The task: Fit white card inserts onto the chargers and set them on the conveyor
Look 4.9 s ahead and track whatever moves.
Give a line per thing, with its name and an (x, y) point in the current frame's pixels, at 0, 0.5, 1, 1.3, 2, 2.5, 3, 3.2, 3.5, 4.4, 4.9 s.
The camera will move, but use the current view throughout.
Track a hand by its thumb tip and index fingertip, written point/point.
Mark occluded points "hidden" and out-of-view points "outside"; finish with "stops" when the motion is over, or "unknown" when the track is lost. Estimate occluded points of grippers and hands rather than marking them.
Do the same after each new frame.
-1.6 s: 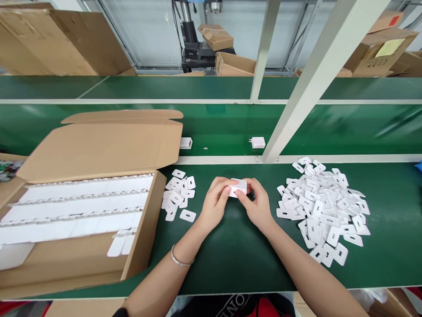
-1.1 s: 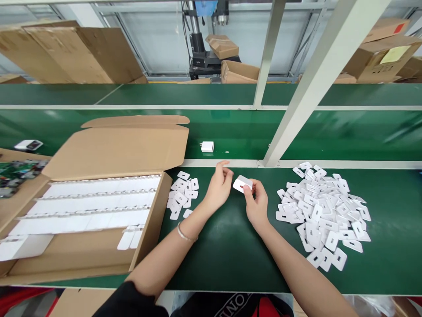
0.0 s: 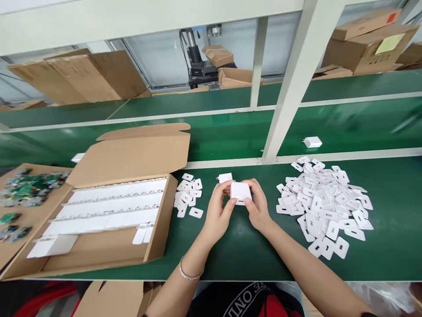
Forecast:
white USB charger: (240, 192) (213, 210) (108, 243) (124, 232) (129, 237) stops
white USB charger: (225, 178) (225, 178) (225, 178) (225, 178) (225, 178) (232, 182) (227, 197) (229, 197) (226, 200) stops
white slotted card insert: hidden hidden hidden hidden hidden hidden (276, 179) (255, 175) (229, 192) (228, 199) (228, 203)
left hand: (235, 197)/(234, 183) (207, 209)/(200, 198) (105, 246)/(119, 237) (123, 242)/(129, 227) (209, 204)/(208, 191) (234, 186)/(235, 175) (224, 202)/(234, 188) (220, 197)/(235, 192) (215, 192)/(234, 193) (226, 199)/(234, 192) (225, 201)/(235, 193)
right hand: (243, 194)/(239, 188) (221, 219)/(219, 190) (232, 192)/(230, 178) (244, 183)/(246, 174) (256, 180)/(255, 174) (279, 185)/(279, 185) (275, 180)/(273, 174) (258, 177)/(255, 173) (237, 195)/(233, 194) (231, 192)/(231, 196) (231, 189)/(228, 190)

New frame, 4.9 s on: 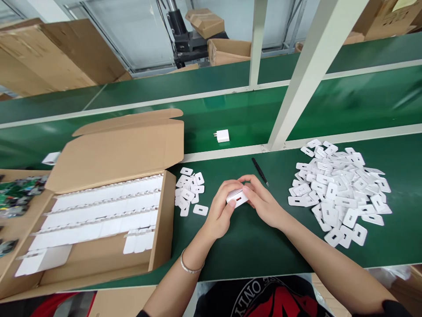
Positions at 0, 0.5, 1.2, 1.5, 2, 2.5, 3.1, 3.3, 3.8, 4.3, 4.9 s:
white USB charger: (237, 198) (238, 195) (239, 194) (239, 191) (240, 193) (239, 193) (237, 191) (239, 193) (236, 192) (234, 192) (229, 192)
white slotted card insert: (238, 200) (239, 198) (240, 194) (241, 189) (241, 192) (242, 198) (237, 190) (241, 192) (238, 191) (234, 188) (230, 187)
left hand: (235, 199)/(245, 188) (235, 195)/(243, 184) (229, 192)/(244, 183) (241, 196)/(241, 187) (239, 199)/(239, 189) (237, 198)/(238, 187) (236, 197)/(236, 187) (240, 198)/(238, 190) (239, 197)/(236, 189) (233, 196)/(231, 188) (233, 194)/(224, 187)
right hand: (241, 185)/(236, 185) (242, 187)/(236, 184) (241, 182)/(240, 194) (244, 183)/(238, 183) (241, 193)/(238, 187) (259, 175)/(256, 170) (241, 199)/(237, 182) (238, 202)/(239, 185) (249, 187)/(244, 179) (260, 174)/(254, 169) (254, 171)/(258, 167)

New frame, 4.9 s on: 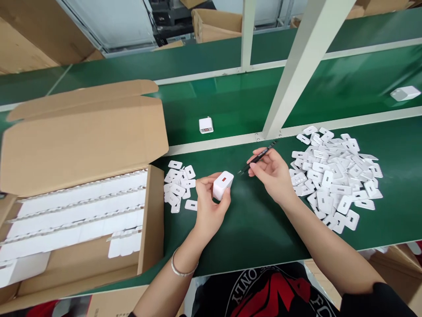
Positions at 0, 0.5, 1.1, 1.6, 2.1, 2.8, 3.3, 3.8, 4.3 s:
white USB charger: (222, 185) (217, 187) (217, 188) (220, 186) (235, 189) (229, 188) (231, 189) (225, 183) (224, 181)
black tweezers: (258, 157) (262, 191) (261, 200) (250, 160) (253, 163) stops
white slotted card insert: (224, 180) (216, 184) (217, 185) (218, 182) (237, 191) (230, 191) (232, 189) (225, 183) (224, 179)
left hand: (227, 187)/(217, 180) (224, 188)/(218, 176) (226, 189)/(221, 178) (227, 188)/(218, 178) (238, 193)/(237, 180) (228, 189)/(235, 180) (227, 186)/(234, 182) (217, 179)/(229, 180) (218, 177)/(229, 180)
right hand: (250, 161)/(253, 157) (263, 189)/(244, 189) (254, 200)/(238, 199) (252, 169)/(241, 166) (239, 176)/(233, 181) (237, 181)/(230, 180) (237, 178)/(240, 172) (245, 171)/(241, 162) (234, 187)/(227, 172)

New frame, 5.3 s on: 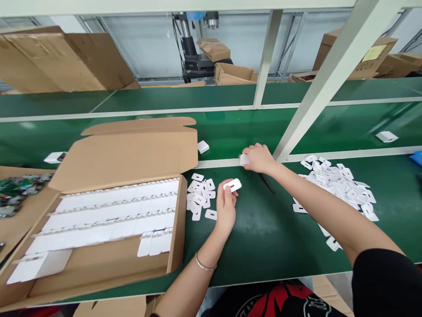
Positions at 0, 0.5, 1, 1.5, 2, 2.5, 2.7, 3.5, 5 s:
white USB charger: (232, 186) (239, 192) (222, 182) (233, 178) (233, 183) (108, 255) (128, 243) (134, 252) (134, 252)
white slotted card insert: (233, 185) (240, 192) (223, 181) (236, 181) (237, 187) hidden hidden hidden hidden
white USB charger: (245, 159) (243, 182) (246, 184) (246, 184) (246, 184) (246, 184) (246, 184) (246, 184) (249, 202)
white USB charger: (203, 147) (203, 147) (233, 145) (245, 160) (245, 170) stops
left hand: (227, 183)/(234, 182) (235, 188)/(241, 185) (217, 179)/(226, 178) (232, 181)/(230, 172) (229, 181)/(227, 177) (117, 257)/(102, 250) (129, 249)/(126, 238) (246, 196)/(241, 178) (246, 199)/(252, 190)
right hand: (246, 165)/(245, 155) (240, 181)/(241, 190) (233, 150)/(229, 140) (245, 166)/(238, 156) (277, 171)/(270, 169) (279, 172)/(274, 171) (278, 173)/(277, 169) (290, 178)/(295, 169) (255, 199)/(251, 199)

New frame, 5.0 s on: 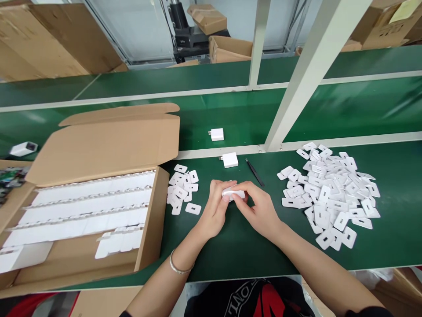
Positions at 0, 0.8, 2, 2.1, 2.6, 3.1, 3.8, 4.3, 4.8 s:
white USB charger: (232, 195) (230, 197) (229, 199) (229, 199) (231, 196) (230, 195) (207, 188) (70, 254) hidden
white slotted card insert: (233, 193) (231, 202) (229, 203) (228, 203) (231, 200) (229, 201) hidden hidden hidden
left hand: (225, 193)/(236, 183) (220, 200)/(235, 188) (222, 199)/(239, 190) (221, 197)/(238, 191) (226, 198)/(236, 187) (221, 196)/(235, 190) (199, 191)/(193, 173) (78, 254)/(70, 247) (95, 227)/(80, 222)
right hand: (234, 194)/(230, 194) (243, 190)/(233, 183) (230, 194)/(227, 191) (230, 195)/(226, 191) (235, 191)/(229, 188) (232, 193)/(229, 188) (259, 170)/(265, 159) (263, 170)/(267, 161) (268, 170)/(271, 161)

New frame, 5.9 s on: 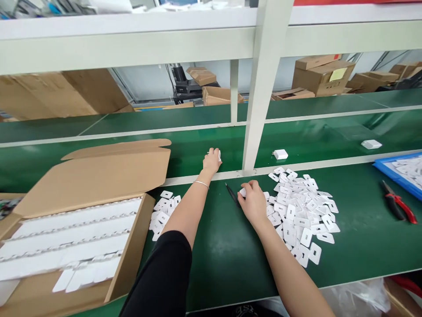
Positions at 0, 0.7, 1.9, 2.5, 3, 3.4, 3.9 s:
white USB charger: (218, 156) (200, 204) (203, 214) (207, 211) (212, 206) (229, 196) (223, 198)
white slotted card insert: (243, 192) (230, 192) (205, 213) (208, 215) (211, 210) (229, 199) (224, 201)
white USB charger: hidden hidden (163, 167) (163, 167) (163, 167) (217, 160) (211, 177)
left hand: (220, 162)/(219, 152) (205, 205)/(204, 195) (201, 213)/(211, 205) (201, 211)/(214, 203) (189, 201)/(209, 198) (219, 166)/(213, 156) (213, 180)/(213, 171)
right hand: (242, 192)/(241, 186) (229, 192)/(229, 195) (204, 215)/(201, 206) (210, 206)/(209, 205) (214, 202)/(214, 201) (240, 192)/(230, 192) (231, 195)/(227, 192)

